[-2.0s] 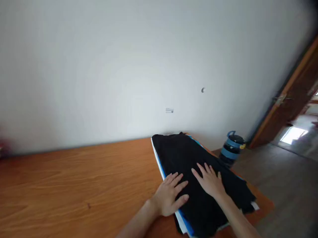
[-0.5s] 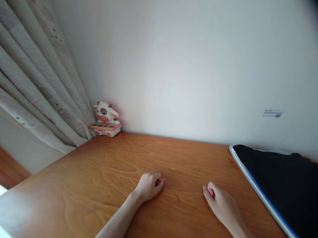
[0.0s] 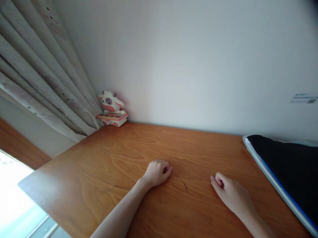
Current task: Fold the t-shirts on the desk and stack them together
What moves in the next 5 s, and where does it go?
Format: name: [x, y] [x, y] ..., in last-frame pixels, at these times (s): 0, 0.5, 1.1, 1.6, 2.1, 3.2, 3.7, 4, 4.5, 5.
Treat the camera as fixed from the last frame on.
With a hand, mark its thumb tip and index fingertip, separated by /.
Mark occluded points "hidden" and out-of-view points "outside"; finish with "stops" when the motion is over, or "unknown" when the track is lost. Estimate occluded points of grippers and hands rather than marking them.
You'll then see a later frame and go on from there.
black t-shirt with pink and white print: [293, 172] [293, 172] [293, 172] outside outside [129, 166] [116, 166] [115, 162] [110, 167] [99, 161]
pile of blue, white, grey and black t-shirts: [278, 185] [278, 185] [278, 185] [278, 185] [278, 185] [278, 185] outside outside [254, 207] [143, 161]
left hand: [170, 168]/[165, 174] [170, 168]/[165, 173] [171, 172]/[163, 179] [173, 174]/[164, 179] [174, 175]/[165, 180] [118, 116]/[110, 111] [150, 156]/[151, 147] [146, 170]/[147, 157] [136, 159]/[136, 153] [90, 145]/[92, 143]
right hand: [210, 178]/[221, 187] [208, 176]/[219, 188] [238, 192]/[237, 193] outside outside [220, 186]/[219, 181] unknown

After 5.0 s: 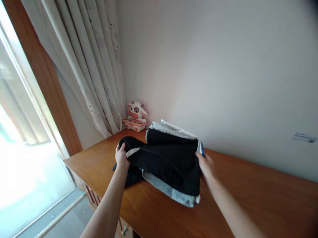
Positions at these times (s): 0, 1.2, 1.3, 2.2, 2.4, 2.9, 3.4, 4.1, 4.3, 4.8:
black t-shirt with pink and white print: [130, 157] [137, 144] stops
pile of blue, white, grey and black t-shirts: [171, 162] [156, 161] stops
left hand: [127, 142]/[127, 141] [151, 159]/[158, 151] [159, 159]/[163, 151] [200, 182]/[204, 181] [200, 182]/[203, 181] [201, 183]/[204, 182] [201, 183]/[204, 182] [200, 182]/[204, 178] [199, 181]/[203, 175] [164, 151]/[161, 140]
right hand: [196, 150]/[194, 153] [201, 180]/[201, 181] [212, 183]/[211, 183] [233, 190]/[239, 204] [233, 190]/[240, 205] [233, 191]/[237, 205] [233, 192]/[235, 203] [234, 192]/[235, 203] [234, 192]/[235, 202] [234, 192]/[234, 199]

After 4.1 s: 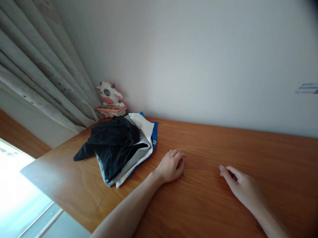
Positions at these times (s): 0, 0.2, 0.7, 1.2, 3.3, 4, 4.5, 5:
black t-shirt with pink and white print: [110, 135] [110, 135] [110, 135] [99, 124] [232, 184] [206, 168] [207, 157] [202, 157]
left hand: [183, 163]/[188, 158] [181, 162]/[186, 156] [139, 137]/[133, 124] [97, 102]/[103, 106] [193, 192]/[186, 173] [160, 155]/[159, 152] [178, 150]/[176, 149] [170, 149]/[163, 138]
right hand: [220, 167]/[222, 177] [221, 167]/[222, 175] [221, 167]/[221, 172] [222, 167]/[220, 172] [248, 177]/[253, 168] [225, 169]/[224, 167] unknown

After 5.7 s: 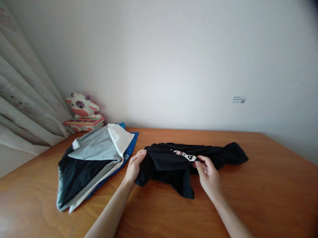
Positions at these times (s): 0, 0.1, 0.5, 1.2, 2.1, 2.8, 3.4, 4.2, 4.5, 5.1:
black t-shirt with pink and white print: [181, 162] [181, 164] [181, 170] [177, 184] [183, 178] [183, 175] [185, 185] [184, 170] [180, 174] [169, 188]
left hand: [146, 151]/[148, 152] [140, 148]/[143, 149] [131, 148]/[130, 148] [163, 165]/[163, 169] [154, 164]/[149, 153] [160, 170]/[160, 156] [163, 169]/[161, 172] [131, 150]/[132, 164] [154, 177]/[159, 158] [161, 178]/[160, 172]
right hand: [197, 160]/[196, 158] [206, 158]/[205, 155] [213, 156]/[212, 155] [195, 175]/[193, 171] [200, 164]/[207, 160] [199, 161]/[202, 167] [203, 167]/[193, 163] [222, 157]/[225, 155] [200, 168]/[204, 167] [174, 189]/[174, 166]

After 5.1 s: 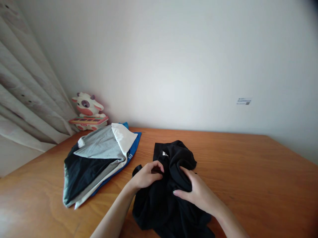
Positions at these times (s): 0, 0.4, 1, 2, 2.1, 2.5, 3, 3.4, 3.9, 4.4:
black t-shirt with pink and white print: [171, 188] [180, 175] [171, 182] [181, 182] [180, 183] [180, 186] [180, 194] [179, 194] [180, 194] [180, 191]
left hand: [164, 178]/[163, 172] [161, 159]/[152, 150] [165, 161]/[166, 164] [145, 154]/[149, 148] [132, 150]/[134, 146] [139, 151]/[140, 148] [151, 160]/[152, 159] [152, 165]/[154, 157] [133, 158]/[137, 154] [136, 156]/[139, 152]
right hand: [177, 189]/[177, 166] [198, 175]/[192, 178] [173, 195]/[178, 190] [217, 160]/[218, 159] [226, 160]/[227, 156] [219, 157]/[222, 160] [209, 168]/[207, 167] [205, 166]/[209, 162] [213, 163]/[218, 150] [230, 159]/[228, 156]

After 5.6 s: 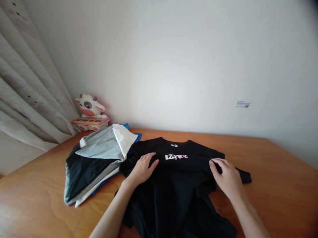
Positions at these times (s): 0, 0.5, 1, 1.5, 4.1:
black t-shirt with pink and white print: [178, 185] [176, 176] [176, 174] [177, 179] [179, 186]
left hand: [156, 161]/[156, 155] [162, 159]/[158, 149] [162, 165]/[158, 154] [171, 156]/[167, 148] [133, 178]/[129, 182]
right hand: [211, 161]/[210, 160] [197, 153]/[203, 151] [193, 164]/[196, 158] [185, 156]/[190, 150] [286, 208]/[275, 203]

